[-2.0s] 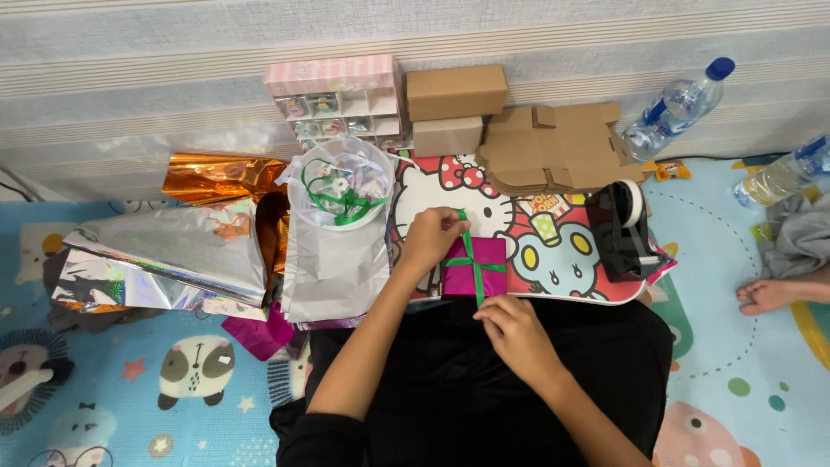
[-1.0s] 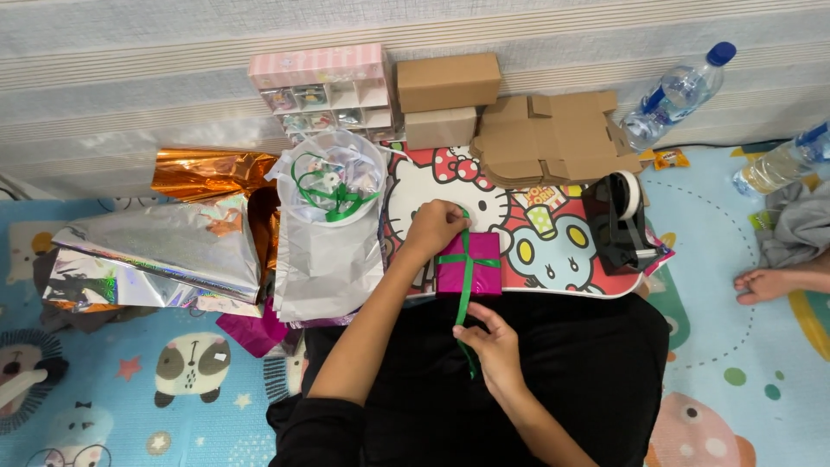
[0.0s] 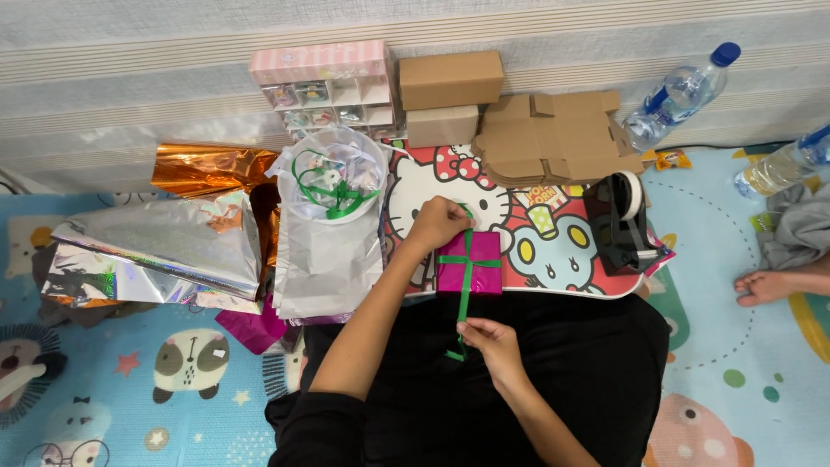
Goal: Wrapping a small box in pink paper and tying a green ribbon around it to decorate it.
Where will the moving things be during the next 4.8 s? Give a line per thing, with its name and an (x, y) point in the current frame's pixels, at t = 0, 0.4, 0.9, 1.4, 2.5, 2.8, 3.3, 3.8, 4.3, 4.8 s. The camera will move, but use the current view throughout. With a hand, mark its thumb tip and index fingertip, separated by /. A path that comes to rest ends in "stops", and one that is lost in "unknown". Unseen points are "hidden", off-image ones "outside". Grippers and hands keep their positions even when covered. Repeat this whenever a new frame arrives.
small box wrapped in shiny pink paper: (468, 263) (468, 263) (468, 263) (468, 263) (498, 243) (480, 256) (479, 261) (484, 264) stops
green ribbon: (468, 261) (468, 261) (469, 261) (470, 262) (491, 255) (483, 257) (482, 261) (487, 257) stops
left hand: (468, 224)/(464, 227) (470, 224)/(464, 227) (469, 219)/(465, 224) (476, 215)/(475, 220) (458, 225)/(462, 215) (444, 246)/(445, 239) (459, 254)/(456, 252) (481, 264)/(474, 260) (479, 251)/(472, 249) (489, 260)/(492, 258)
right hand: (462, 329)/(459, 321) (463, 324)/(461, 318) (474, 330)/(472, 323) (474, 331)/(472, 324) (532, 256)/(526, 252) (526, 249)/(510, 251) (510, 265)/(504, 269) (505, 272)/(504, 267) (512, 283)/(497, 273) (494, 267)/(497, 257)

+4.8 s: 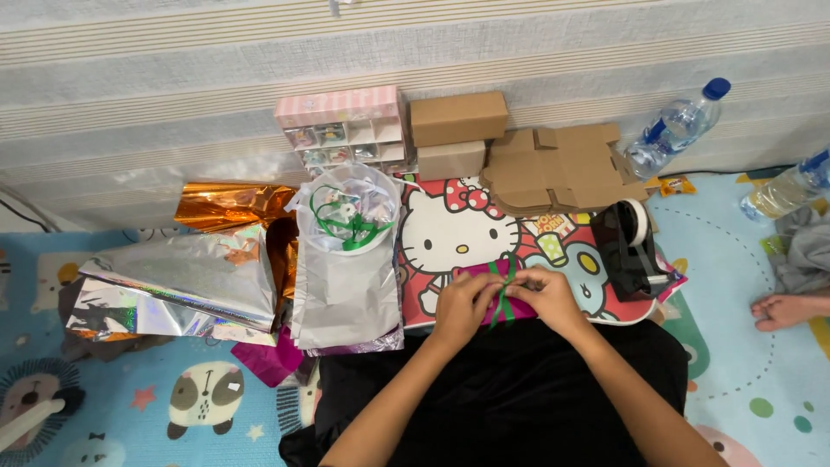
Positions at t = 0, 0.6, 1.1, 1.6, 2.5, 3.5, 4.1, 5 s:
left hand: (498, 287)/(501, 284) (497, 285)/(492, 294) (487, 280)/(485, 276) (487, 287)/(489, 280) (482, 295)/(483, 293) (493, 299)/(497, 294) (495, 321)/(489, 293) (450, 303)/(454, 286)
right hand: (503, 293)/(506, 283) (499, 293)/(503, 283) (508, 291)/(494, 295) (500, 286)/(493, 273) (483, 262)/(479, 257) (490, 255)/(488, 253) (488, 264)/(486, 263) (495, 279)/(490, 277)

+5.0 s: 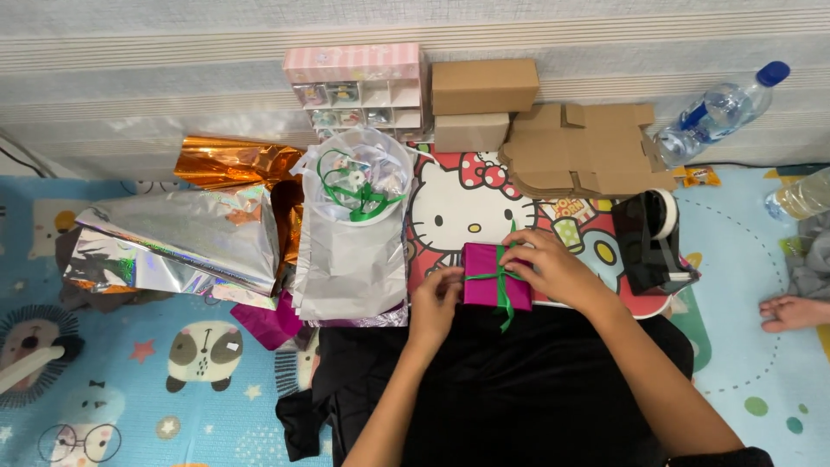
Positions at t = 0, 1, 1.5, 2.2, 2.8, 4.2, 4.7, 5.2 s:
left hand: (459, 289)/(464, 271) (465, 284)/(469, 276) (472, 283)/(471, 262) (481, 288)/(485, 282) (486, 280)/(484, 275) (490, 256)/(490, 253) (481, 250)/(484, 243) (485, 256)/(485, 244)
right hand: (509, 268)/(504, 265) (510, 264)/(504, 262) (511, 260)/(504, 261) (510, 258)/(503, 260) (516, 255)/(506, 245) (528, 265)/(518, 256) (534, 254)/(520, 241) (531, 277)/(521, 265)

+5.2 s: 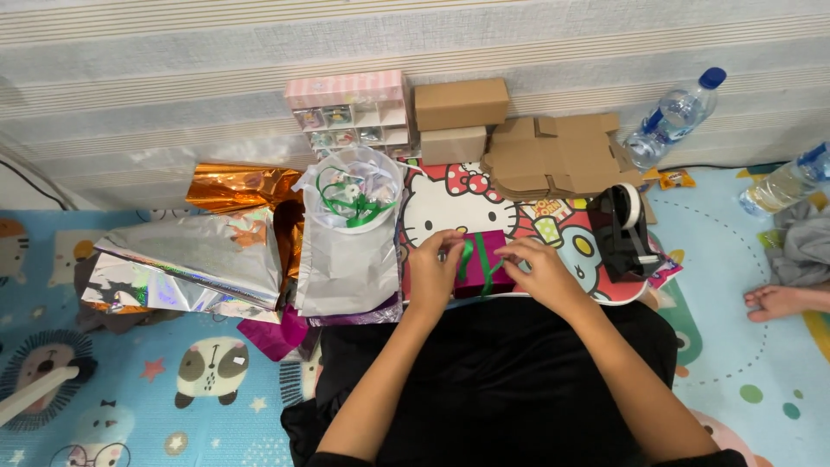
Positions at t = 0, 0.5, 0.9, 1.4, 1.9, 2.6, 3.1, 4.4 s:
left hand: (462, 247)/(461, 236) (467, 247)/(470, 241) (469, 245)/(472, 238) (479, 250)/(482, 249) (476, 262)/(473, 257) (475, 266)/(479, 258) (486, 277)/(482, 265) (480, 263)/(480, 263)
right hand: (506, 265)/(496, 254) (502, 260)/(496, 248) (505, 257)/(493, 251) (490, 262)/(484, 252) (497, 253)/(493, 243) (480, 263)/(475, 259) (479, 263)/(474, 256) (490, 262)/(490, 261)

